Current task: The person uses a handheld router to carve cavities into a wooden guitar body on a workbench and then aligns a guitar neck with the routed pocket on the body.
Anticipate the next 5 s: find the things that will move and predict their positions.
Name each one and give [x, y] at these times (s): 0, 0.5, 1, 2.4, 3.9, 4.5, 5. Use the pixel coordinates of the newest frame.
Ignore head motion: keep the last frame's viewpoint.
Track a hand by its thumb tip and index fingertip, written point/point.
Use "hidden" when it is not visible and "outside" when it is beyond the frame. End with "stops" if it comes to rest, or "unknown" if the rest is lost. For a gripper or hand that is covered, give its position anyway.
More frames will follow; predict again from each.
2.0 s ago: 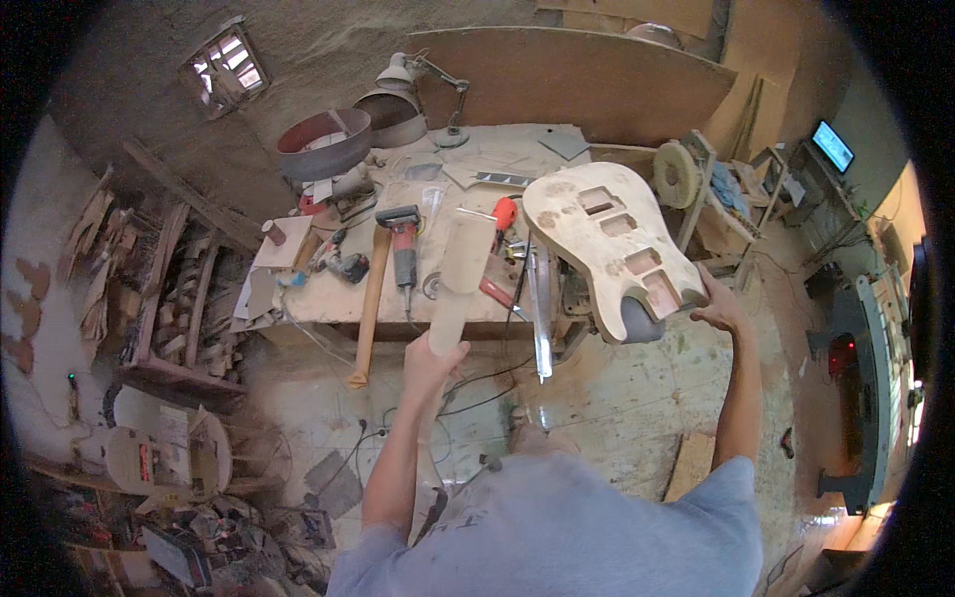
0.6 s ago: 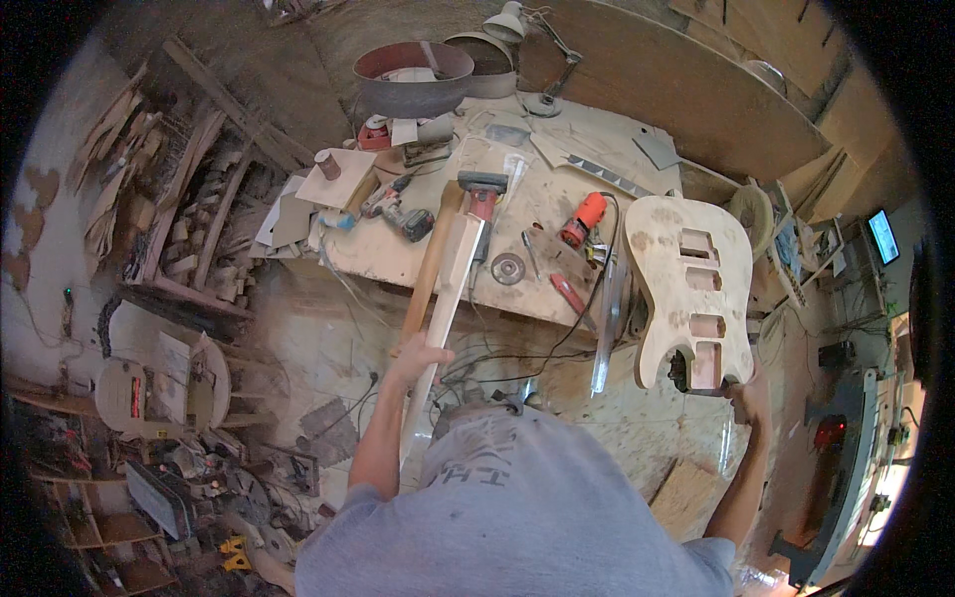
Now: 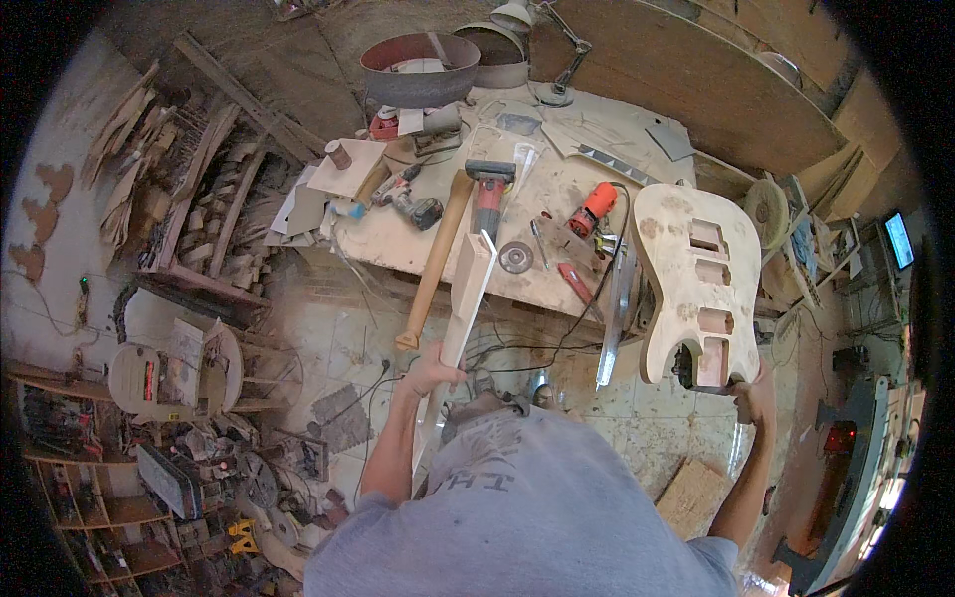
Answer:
guitar neck with dark inlaid fretboard: [451, 346] [461, 359] [457, 353] [533, 327] [737, 451] [734, 441] [736, 437]
left hand: [463, 376]/[462, 366] [474, 385]/[471, 372] [470, 383]/[469, 372] [537, 365]/[531, 342] [718, 331]/[736, 334] [719, 333]/[740, 332] [728, 335]/[736, 336]
right hand: [734, 387]/[741, 359] [732, 389]/[740, 363] [726, 386]/[733, 366] [736, 384]/[755, 351] [726, 433]/[755, 404] [720, 426]/[746, 394] [722, 424]/[746, 392]

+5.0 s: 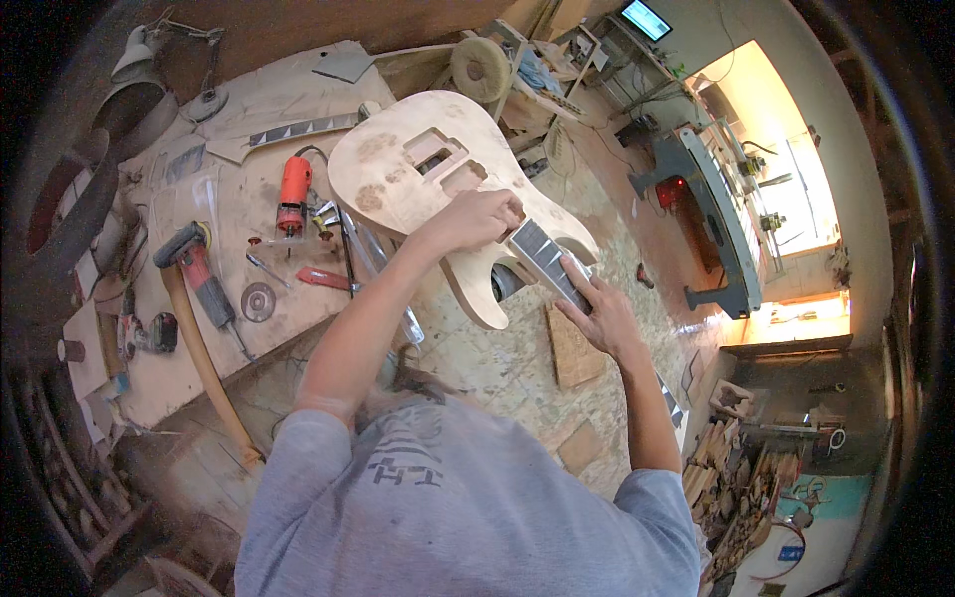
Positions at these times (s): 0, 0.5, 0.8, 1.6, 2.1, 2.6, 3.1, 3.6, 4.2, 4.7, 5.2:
unfinished wooden guitar body: [451, 190] [452, 188] [446, 190] [445, 189] [445, 190] [439, 188] [448, 180] [464, 186] [464, 184] [470, 184] [478, 184]
guitar neck with dark inlaid fretboard: [585, 303] [581, 311] [577, 306] [576, 304] [579, 304] [574, 303] [583, 319] [605, 337] stops
left hand: [507, 223]/[516, 214] [518, 227]/[515, 220] [520, 236]/[513, 222] [525, 242]/[520, 223] [526, 236]/[520, 222] [520, 216]/[520, 218] [518, 215]/[515, 220] [519, 213]/[509, 219] [518, 213]/[504, 216] [519, 206]/[508, 206] [527, 204]/[523, 198]
right hand: [561, 302]/[565, 257] [556, 306]/[560, 260] [554, 304]/[557, 254] [550, 304]/[552, 255] [548, 303]/[548, 252] [548, 302]/[548, 249] [577, 306]/[586, 261] [621, 312]/[577, 288] [630, 307]/[582, 294] [632, 302]/[590, 287] [633, 305]/[590, 291]

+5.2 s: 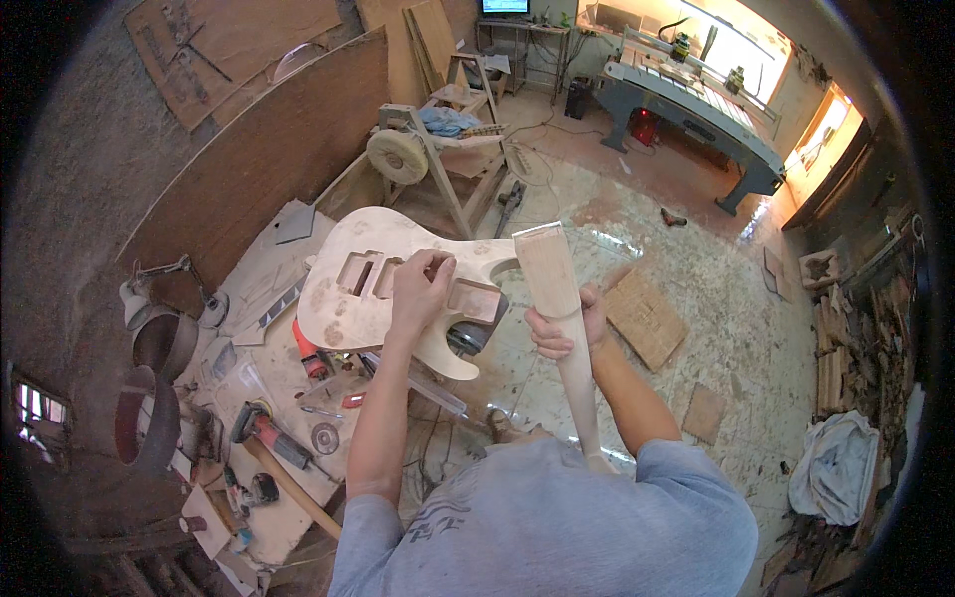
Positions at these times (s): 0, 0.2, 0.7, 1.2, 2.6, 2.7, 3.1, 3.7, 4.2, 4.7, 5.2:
unfinished wooden guitar body: [385, 282] [383, 282] [383, 282] [383, 282] [383, 285] [384, 286] [385, 284] [398, 277] [400, 279] [402, 285] [406, 288]
guitar neck with dark inlaid fretboard: [569, 336] [568, 338] [562, 330] [546, 322] [560, 319] [558, 315] [550, 318] [534, 326] [525, 321] stops
left hand: [451, 261]/[449, 257] [464, 254]/[465, 247] [490, 275]/[495, 260] [486, 289]/[492, 282] [435, 279]/[442, 274] [441, 283]/[448, 277] [448, 285]/[451, 282] [463, 312]/[451, 290] [462, 314]/[451, 296] [460, 319]/[449, 301] [455, 320]/[446, 300]
right hand: [586, 284]/[533, 301] [585, 290]/[530, 311] [581, 308]/[519, 319] [566, 349]/[516, 294] [520, 322]/[487, 273] [517, 322]/[482, 275] [516, 327]/[479, 284] [515, 344]/[475, 298] [518, 353]/[478, 306] [518, 354]/[475, 312] [516, 349]/[472, 310]

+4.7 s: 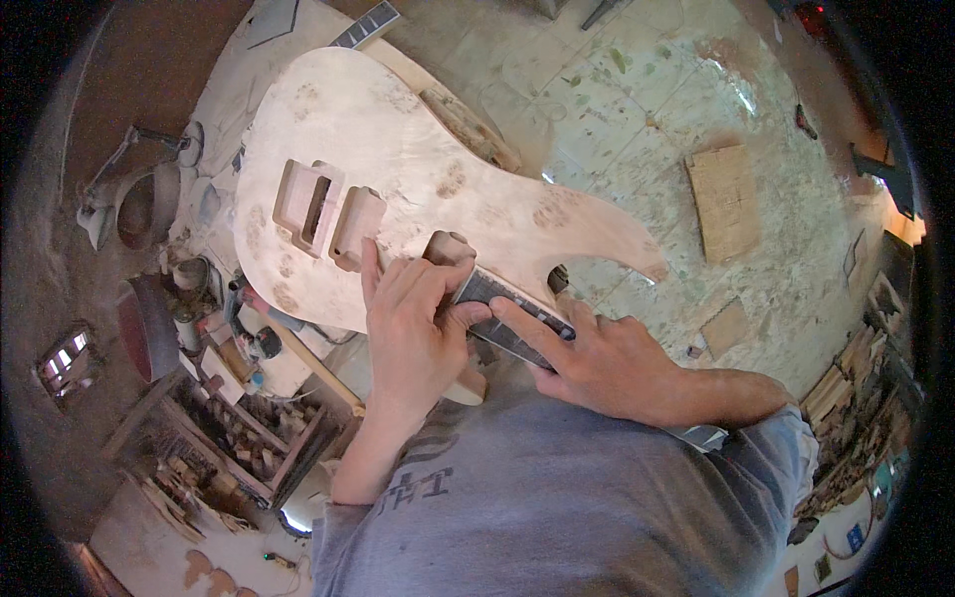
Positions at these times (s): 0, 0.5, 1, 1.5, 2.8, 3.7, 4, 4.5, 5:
unfinished wooden guitar body: [388, 209] [399, 204] [391, 204] [388, 172] [368, 208] stops
guitar neck with dark inlaid fretboard: [575, 355] [576, 354] [599, 370] [648, 363] [655, 346] [649, 335] [642, 307] [632, 321] [638, 347]
left hand: [477, 304]/[466, 272] [469, 304]/[459, 271] [480, 275]/[467, 254] [511, 227]/[496, 192] [577, 349]/[578, 330] [480, 256]/[533, 224] [465, 252]/[554, 214] [453, 272]/[560, 227] [511, 291]/[557, 272]
right hand: [546, 371]/[503, 303] [544, 379]/[498, 304] [577, 356]/[566, 261] [645, 367]/[643, 328] [637, 350]/[609, 300] [626, 348]/[598, 291] [623, 348]/[594, 289] [617, 357]/[589, 306] [611, 358]/[590, 304]

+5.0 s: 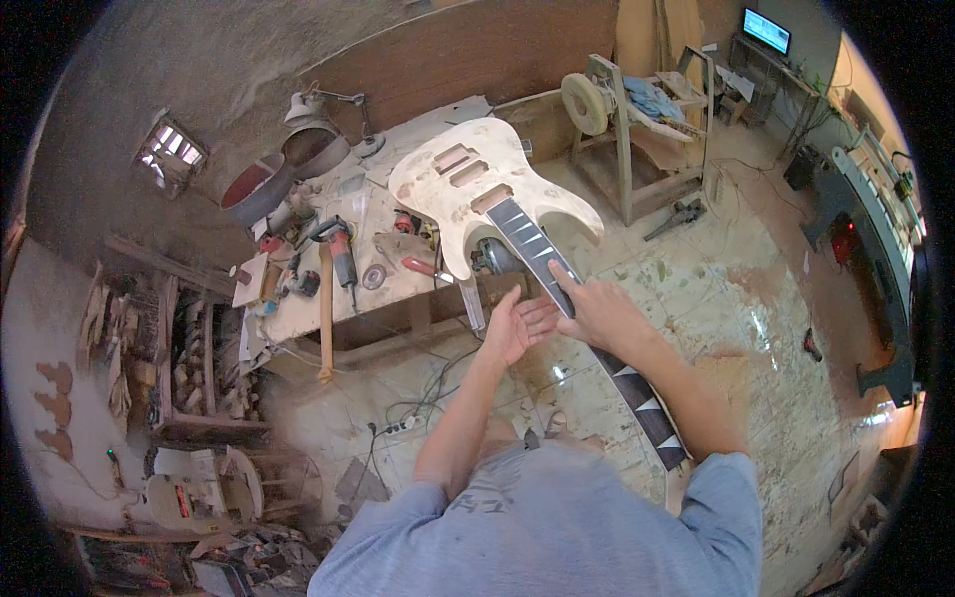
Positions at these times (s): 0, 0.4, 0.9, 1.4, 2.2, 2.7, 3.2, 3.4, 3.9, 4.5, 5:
left hand: [514, 285]/[548, 300] [470, 314]/[490, 315] [479, 337]/[494, 339] [479, 345]/[492, 346] [517, 277]/[522, 267] [576, 247]/[597, 236] [571, 246]/[592, 239] [560, 232]/[585, 218] [423, 296]/[425, 281] [453, 375]/[453, 366] [466, 375]/[465, 365]
right hand: [566, 324]/[561, 260] [567, 326]/[562, 261] [567, 326]/[562, 263] [565, 325]/[562, 264] [564, 324]/[565, 274] [562, 321]/[574, 307] [566, 318]/[574, 308] [564, 321]/[568, 299] [559, 321]/[554, 260] [571, 323]/[561, 256] [574, 321]/[565, 254]

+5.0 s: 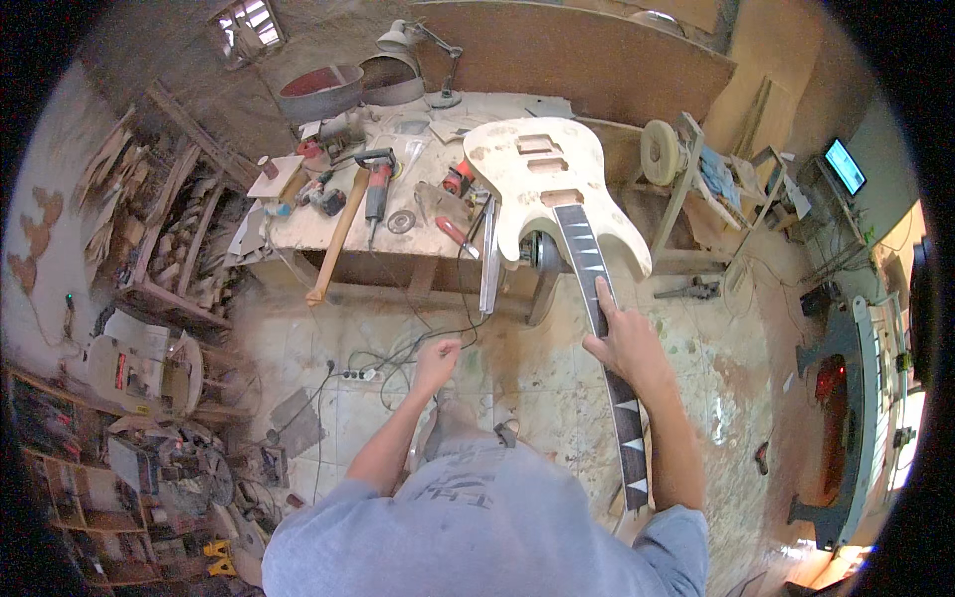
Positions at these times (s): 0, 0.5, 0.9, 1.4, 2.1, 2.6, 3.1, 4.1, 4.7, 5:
guitar neck with dark inlaid fretboard: [609, 336] [611, 339] [609, 339] [613, 340] [610, 338] [612, 343] [609, 344] [604, 404] [539, 411] [519, 386]
left hand: [454, 352]/[456, 342] [454, 360]/[457, 349] [454, 362]/[455, 352] [461, 238]/[463, 204] [464, 206]/[469, 167] [476, 235]/[474, 212] [448, 365]/[442, 347] [506, 236]/[507, 207] [470, 209]/[474, 210] [451, 374]/[455, 367]
right hand: [589, 342]/[605, 278] [589, 344]/[605, 278] [591, 342]/[607, 277] [595, 343]/[608, 277] [594, 348]/[608, 280] [596, 349]/[608, 283] [583, 346]/[604, 282] [584, 426]/[615, 382] [538, 434]/[538, 388] [519, 410]/[510, 363]

